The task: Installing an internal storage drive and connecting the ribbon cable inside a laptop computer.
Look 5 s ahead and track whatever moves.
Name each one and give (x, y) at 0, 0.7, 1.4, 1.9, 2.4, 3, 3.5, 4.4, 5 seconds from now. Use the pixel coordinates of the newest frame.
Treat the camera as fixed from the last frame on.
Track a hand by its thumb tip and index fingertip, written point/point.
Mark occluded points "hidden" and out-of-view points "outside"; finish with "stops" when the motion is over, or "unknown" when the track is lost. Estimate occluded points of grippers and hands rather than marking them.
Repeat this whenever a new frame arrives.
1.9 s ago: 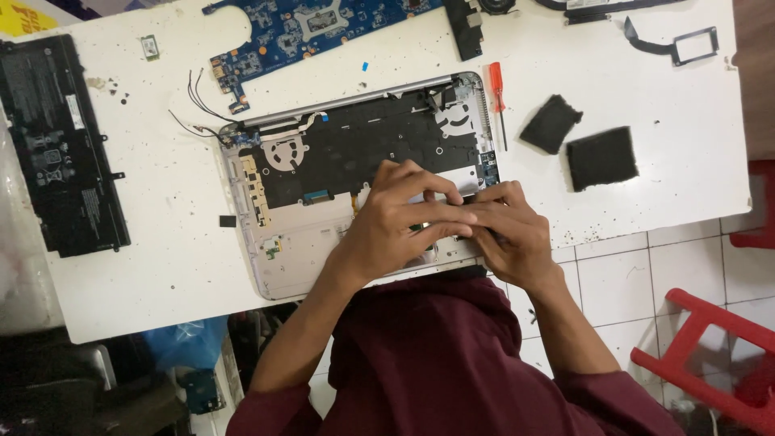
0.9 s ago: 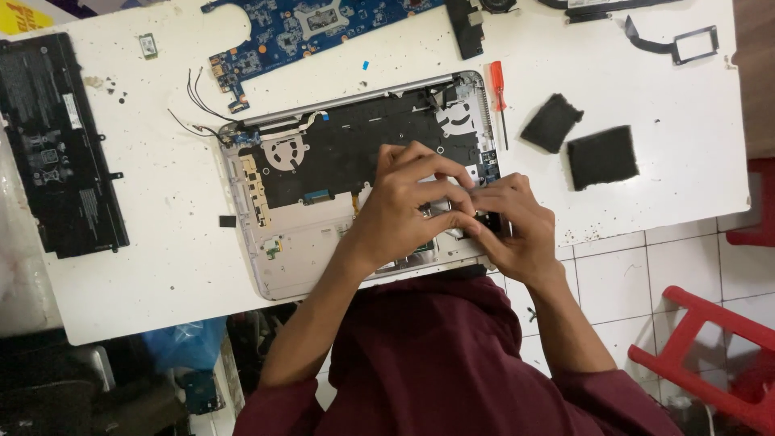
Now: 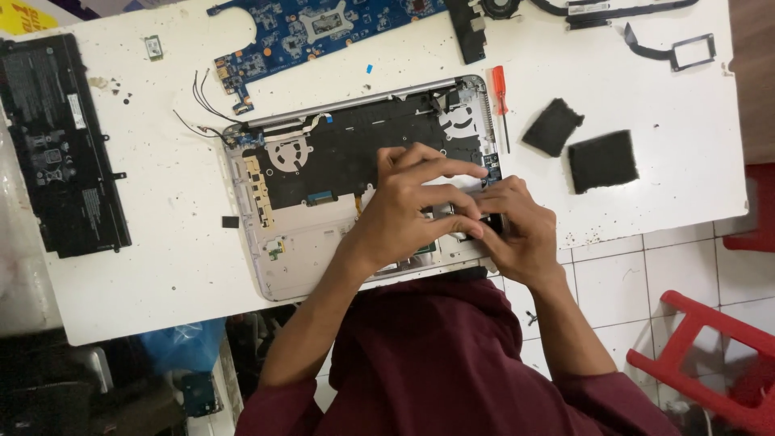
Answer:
small black screwdriver: hidden hidden (482, 201) (485, 203) (530, 202) (521, 205) (521, 202) (537, 206) (628, 195)
left hand: (487, 230)/(477, 215) (485, 231)/(464, 216) (458, 205)/(451, 196) (450, 216)/(442, 217) (443, 217)/(447, 210) (444, 218)/(450, 202) (449, 222)/(450, 199) (445, 207)/(444, 202) (535, 239)/(531, 235)
right hand: (462, 218)/(462, 210) (463, 219)/(461, 209) (471, 212)/(458, 213) (483, 212)/(463, 225) (537, 198)/(519, 198) (522, 201)/(508, 199) (524, 198)/(507, 193) (531, 208)/(518, 208) (519, 240)/(519, 237)

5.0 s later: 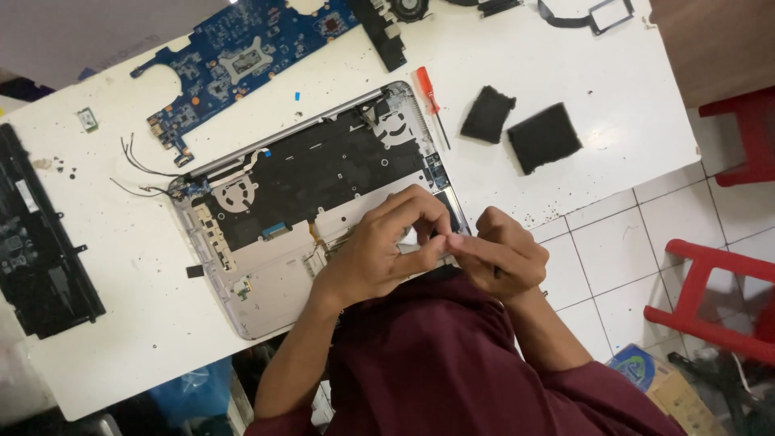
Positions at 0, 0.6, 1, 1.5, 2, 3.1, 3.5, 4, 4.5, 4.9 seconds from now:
black drive module with white ribbon cable: (441, 218) (441, 218) (441, 218) (441, 218) (441, 218) (408, 198) (373, 151) (368, 156) (361, 153) (353, 148)
small black screwdriver: (541, 178) (615, 154) (622, 118) (600, 145) (497, 189) (479, 188) stops
small black foam sponge: (488, 114) (488, 114) (488, 114) (488, 114) (488, 114) (503, 80) (385, 124) (454, 140) (447, 221) (443, 222)
left hand: (450, 243)/(449, 239) (498, 234)/(497, 229) (445, 227)/(449, 214) (427, 233)/(436, 218) (416, 225)/(431, 221) (355, 228)/(362, 214) (273, 146)/(297, 138) (338, 167)/(317, 161) (326, 161)/(322, 146) (311, 157)/(309, 131)
right hand: (451, 242)/(449, 239) (600, 138)/(595, 137) (609, 98)/(606, 95) (618, 148)/(586, 132) (494, 188)/(497, 182) (513, 81)/(526, 58) (386, 168)/(376, 125) (422, 152)/(448, 104) (425, 243)/(421, 239) (440, 252)/(427, 238)

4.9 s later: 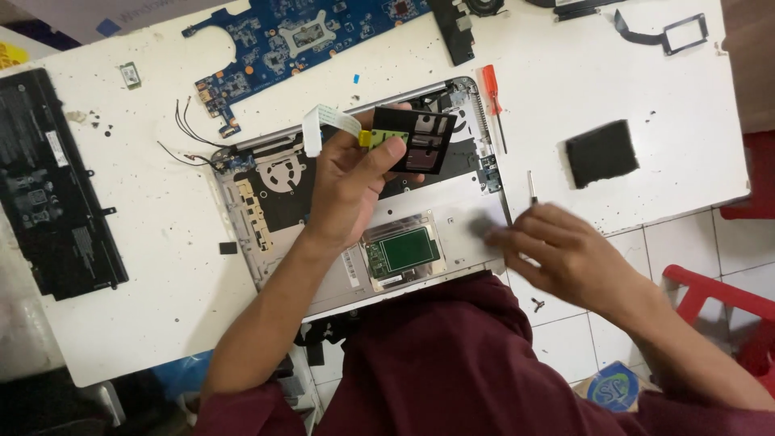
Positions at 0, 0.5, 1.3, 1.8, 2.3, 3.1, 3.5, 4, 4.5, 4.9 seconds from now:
black drive module with white ribbon cable: (412, 140) (373, 121) (355, 164) (353, 168) (356, 165) (353, 166) (352, 165) (341, 159) (334, 158) (343, 158)
small black foam sponge: (487, 226) (414, 151) (355, 162) (360, 144) (377, 135) (373, 106) (370, 130) (377, 120) (373, 130) (384, 125)
left hand: (398, 148)/(398, 120) (349, 101)/(387, 96) (266, 122)/(362, 115) (254, 124)/(365, 117) (256, 124)/(367, 119) (251, 118)/(361, 118) (255, 117)/(352, 118) (226, 117)/(349, 112) (222, 113)/(335, 106) (239, 118)/(339, 114)
right hand: (501, 259)/(491, 243) (401, 176)/(396, 131) (350, 165)/(333, 156) (351, 152)/(335, 145) (360, 139)/(335, 131) (344, 142)/(346, 139) (341, 151)/(346, 152) (344, 129)/(349, 129) (350, 138)/(336, 127) (371, 123)/(344, 133)

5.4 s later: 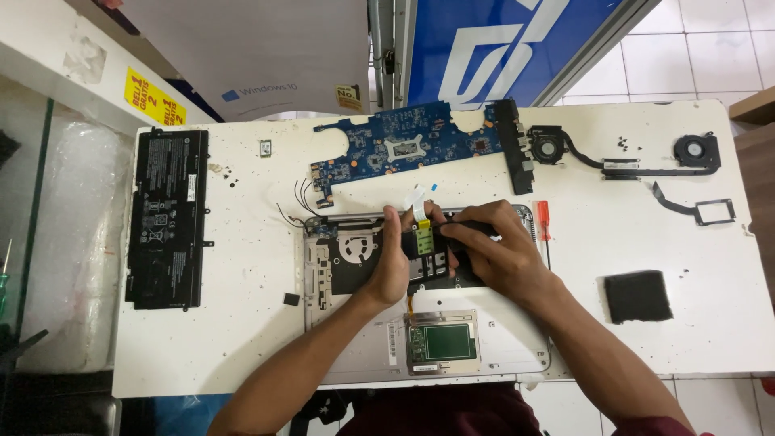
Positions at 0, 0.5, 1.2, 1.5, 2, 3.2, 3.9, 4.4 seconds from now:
right hand: (466, 227)/(446, 233) (463, 229)/(448, 229) (450, 249)/(446, 240) (459, 241)/(450, 232) (455, 250)/(449, 243) (464, 228)/(447, 235) (460, 229)/(446, 237) (458, 237)/(446, 244)

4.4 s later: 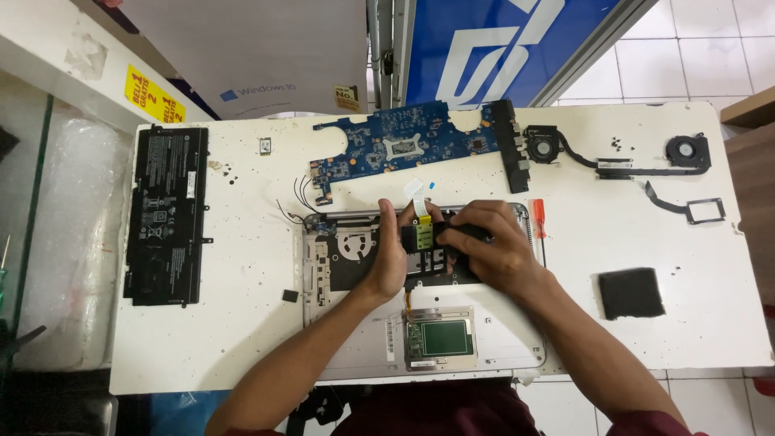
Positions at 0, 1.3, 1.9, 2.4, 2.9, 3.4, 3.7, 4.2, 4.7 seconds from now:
right hand: (455, 231)/(444, 238) (443, 237)/(432, 247) (461, 220)/(443, 230) (463, 218)/(448, 227) (454, 227)/(438, 239) (450, 231)/(438, 237) (469, 216)/(452, 226) (451, 233)/(443, 237) (466, 221)/(452, 229)

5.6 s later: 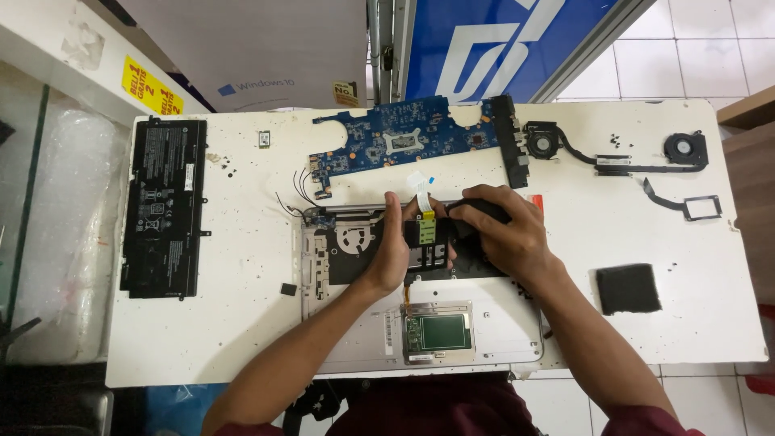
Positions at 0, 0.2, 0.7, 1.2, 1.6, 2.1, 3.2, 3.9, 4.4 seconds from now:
small black foam sponge: (480, 217) (463, 236) (464, 232) (473, 222) (478, 222) (481, 227) (477, 225) (471, 224) (471, 227)
right hand: (471, 209)/(456, 215) (453, 240)/(443, 243) (451, 232)/(442, 234) (463, 221)/(450, 220) (461, 223)/(455, 218) (461, 231)/(460, 224) (460, 229)/(459, 219) (457, 230)/(452, 220) (458, 233)/(451, 223)

